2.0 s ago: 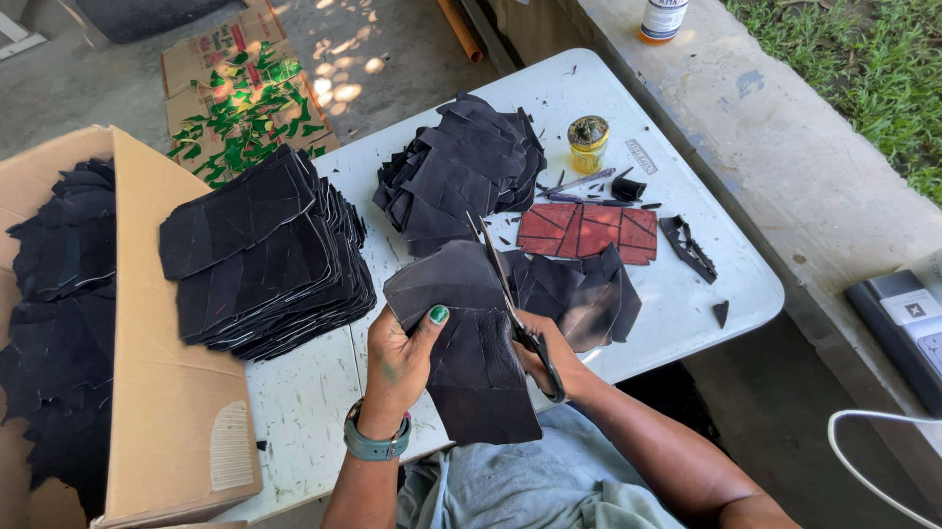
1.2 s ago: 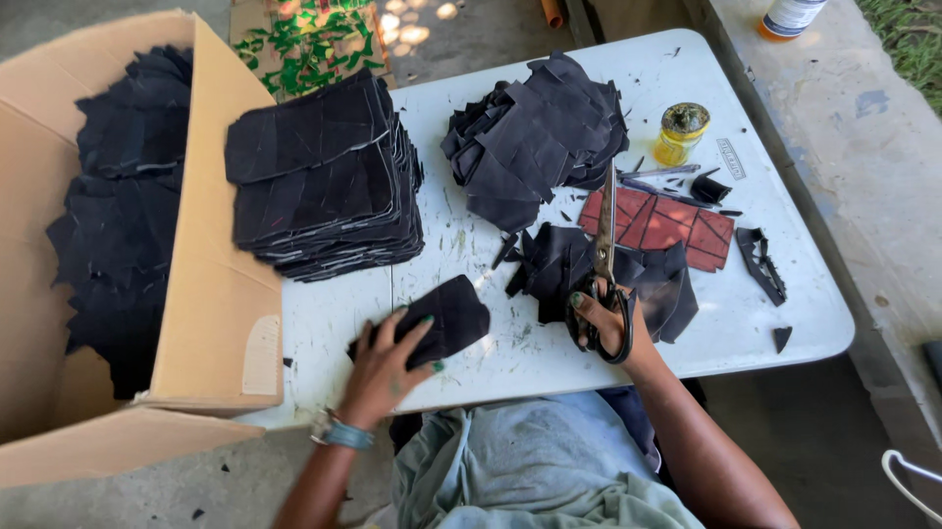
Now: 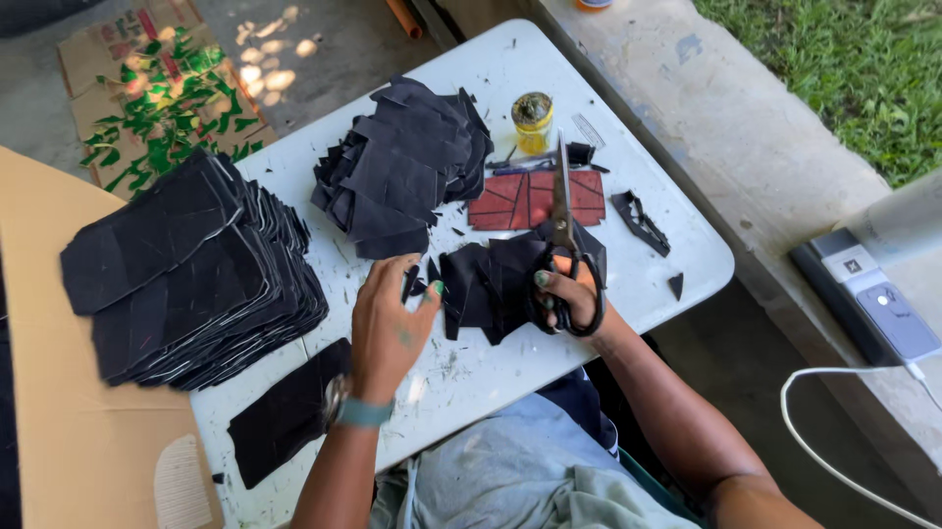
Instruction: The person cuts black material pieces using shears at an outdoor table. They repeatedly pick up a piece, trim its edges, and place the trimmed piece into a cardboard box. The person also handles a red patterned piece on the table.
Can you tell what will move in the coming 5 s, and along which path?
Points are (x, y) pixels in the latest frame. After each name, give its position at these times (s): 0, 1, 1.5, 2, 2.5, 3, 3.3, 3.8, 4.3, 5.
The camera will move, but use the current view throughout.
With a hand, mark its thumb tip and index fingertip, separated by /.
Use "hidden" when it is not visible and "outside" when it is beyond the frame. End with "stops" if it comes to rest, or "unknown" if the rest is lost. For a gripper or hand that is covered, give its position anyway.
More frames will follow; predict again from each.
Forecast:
black-handled metal shears: (565, 247) (522, 229) (546, 224) (547, 221) (484, 276) (438, 292) (441, 297) (441, 289) (452, 284) (465, 289)
black patchwork leather piece: (489, 287) (427, 241) (466, 290) (457, 301) (277, 246) (293, 266) (305, 263) (324, 278) (341, 292) (358, 271)
left hand: (434, 290)/(414, 258) (410, 269)/(387, 252) (347, 239)/(420, 228) (351, 332)/(428, 290) (355, 261)/(351, 245) (378, 269)/(377, 261) (382, 274)/(365, 258) (394, 293)/(385, 283) (403, 314)/(387, 296) (362, 309)/(356, 287)
right hand: (540, 271)/(547, 287) (482, 270)/(488, 262) (516, 283)/(505, 261) (514, 298)/(505, 268) (459, 309)/(468, 301) (429, 334)/(424, 313) (427, 328)/(433, 330) (429, 321)/(434, 320) (438, 318)/(436, 310) (450, 334)/(443, 303)

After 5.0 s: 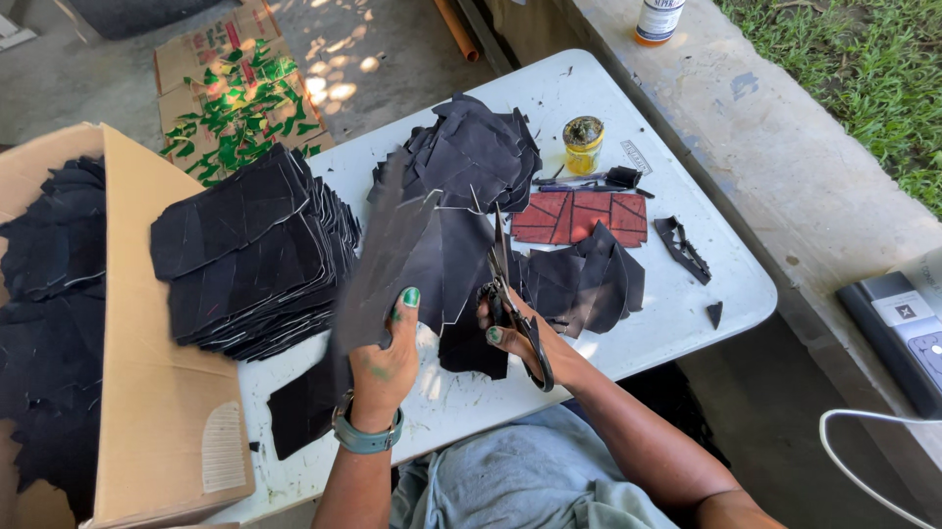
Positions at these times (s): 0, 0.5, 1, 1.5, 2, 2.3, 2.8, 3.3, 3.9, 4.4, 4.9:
black-handled metal shears: (505, 294) (516, 292) (521, 293) (539, 309) (537, 315) (540, 322) (530, 321) (518, 324) (527, 323) (533, 315) (534, 310)
black patchwork leather piece: (409, 264) (391, 265) (385, 264) (403, 263) (388, 243) (394, 246) (419, 254) (418, 262) (448, 278) (465, 301) (475, 325)
left hand: (411, 299)/(407, 279) (444, 310)/(441, 288) (423, 303)/(415, 285) (419, 296)/(418, 273) (413, 298)/(414, 287) (414, 299)/(413, 282) (430, 315)/(431, 281) (411, 298)/(403, 266) (441, 303)/(427, 272) (464, 323)/(451, 285) (472, 345)/(464, 308)
right hand: (487, 334)/(482, 305) (502, 336)/(483, 319) (510, 329)/(516, 327) (536, 342)/(543, 334) (537, 353)/(545, 348) (536, 348)/(550, 357) (515, 353)/(517, 337) (516, 361)/(528, 362) (515, 356)/(508, 356) (529, 348)/(500, 318) (528, 338)/(504, 301)

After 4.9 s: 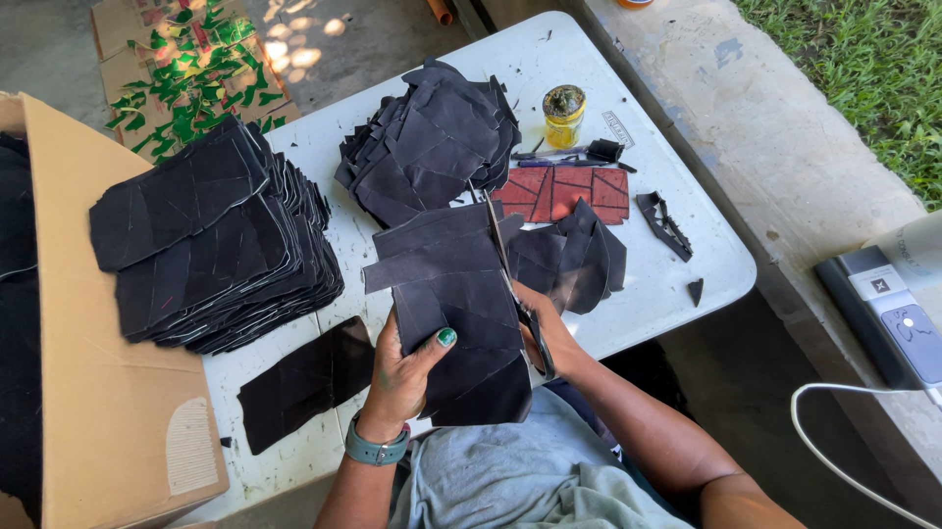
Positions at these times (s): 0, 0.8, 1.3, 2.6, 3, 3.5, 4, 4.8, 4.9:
black-handled metal shears: (515, 294) (523, 288) (526, 259) (483, 282) (477, 280) (486, 273) (501, 285) (498, 301) (497, 300)
black patchwork leather piece: (453, 312) (418, 320) (411, 325) (349, 253) (346, 260) (353, 277) (286, 218) (364, 229) (365, 229)
left hand: (450, 333)/(442, 293) (405, 332)/(399, 282) (396, 337)/(409, 294) (413, 244)/(410, 215) (427, 257)/(416, 231) (431, 272)/(429, 252) (367, 254)/(365, 231) (400, 281)/(403, 257) (398, 279)/(401, 256)
right hand: (509, 323)/(484, 284) (516, 311)/(528, 323) (506, 289)/(524, 303) (469, 313)/(477, 310) (462, 313)/(470, 316) (462, 304)/(467, 305) (486, 319)/(496, 326) (491, 335)/(504, 330) (493, 338)/(505, 340)

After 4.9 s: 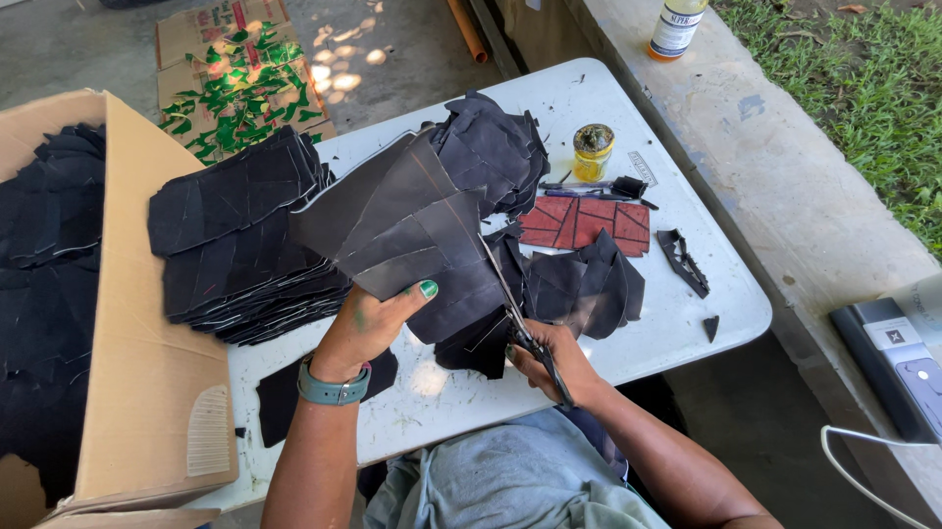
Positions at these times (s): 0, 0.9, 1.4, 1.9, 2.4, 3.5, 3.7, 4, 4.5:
black-handled metal shears: (518, 317) (518, 326) (514, 326) (509, 307) (516, 313) (521, 303) (528, 295) (554, 289) (579, 272)
black patchwork leather piece: (405, 238) (440, 280) (449, 298) (466, 314) (465, 313) (482, 335) (475, 331) (470, 319) (314, 373)
left hand: (430, 287)/(435, 266) (437, 285)/(435, 259) (447, 300)/(449, 279) (436, 272)/(435, 244) (436, 274)/(438, 254) (464, 297)/(464, 280) (455, 291)/(455, 272) (446, 296)/(445, 287) (286, 389)/(258, 378)
right hand: (512, 354)/(523, 357) (502, 353)/(490, 336) (504, 343)/(487, 334) (491, 359)/(485, 318) (500, 346)/(491, 321) (499, 331)/(494, 322) (505, 312)/(516, 329) (521, 340)/(515, 323) (548, 306)/(543, 301)

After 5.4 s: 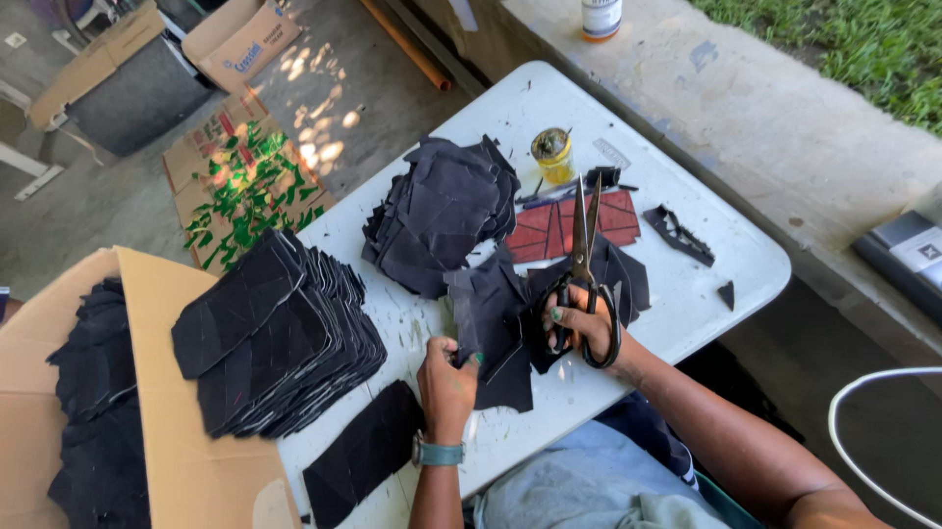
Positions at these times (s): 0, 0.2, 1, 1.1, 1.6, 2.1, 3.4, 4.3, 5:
black-handled metal shears: (583, 273) (584, 276) (540, 309) (515, 317) (511, 319) (514, 349) (520, 350) (523, 341) (536, 283)
black patchwork leather piece: (490, 323) (488, 332) (359, 337) (362, 340) (381, 345) (378, 318) (412, 338) (451, 363) (471, 399)
left hand: (477, 356)/(454, 347) (449, 342)/(433, 339) (426, 334)/(414, 308) (444, 337)/(437, 313) (455, 345)/(447, 321) (411, 351)/(401, 308) (411, 340)/(411, 310) (444, 346)/(439, 320) (469, 375)/(467, 349)
right hand: (552, 310)/(550, 310) (555, 310)/(551, 311) (524, 340)/(522, 331) (510, 355)/(508, 344) (497, 347)/(507, 357) (509, 389)/(500, 361) (517, 383)/(506, 380) (512, 371)/(506, 366) (514, 326)/(500, 320)

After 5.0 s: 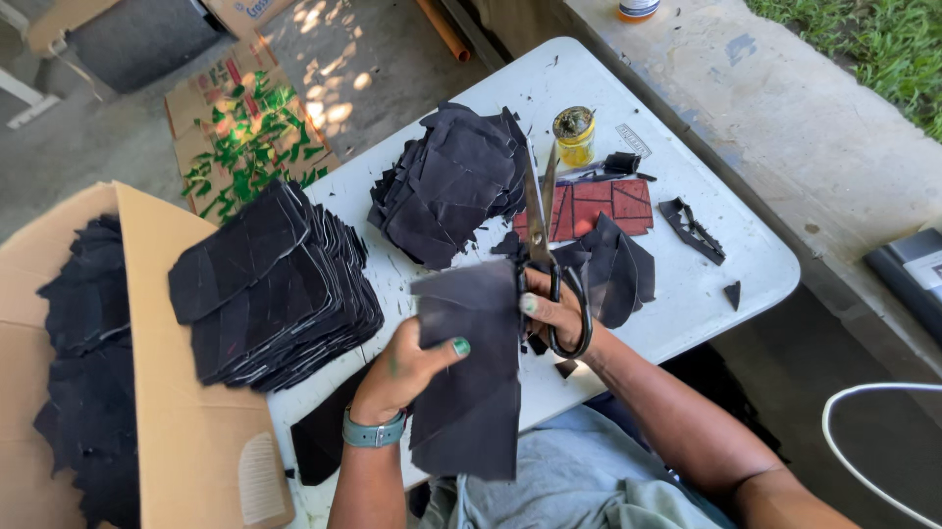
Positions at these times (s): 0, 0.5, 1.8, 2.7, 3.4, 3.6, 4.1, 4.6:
black-handled metal shears: (542, 262) (538, 265) (525, 327) stops
black patchwork leather piece: (467, 367) (403, 301) (400, 269) (434, 285) (428, 295) (442, 305) (454, 322) (468, 336)
left hand: (465, 346)/(465, 321) (454, 325)/(447, 320) (400, 292)/(394, 263) (433, 306)/(428, 277) (423, 300)/(423, 283) (441, 307)/(443, 293) (454, 320)/(456, 304) (469, 338)/(468, 311)
right hand: (515, 302)/(501, 295) (493, 309)/(498, 299) (522, 363)/(534, 353) (527, 361)/(538, 365) (520, 367)/(525, 360) (529, 363)/(520, 355) (533, 351)/(527, 350) (518, 346)/(507, 337)

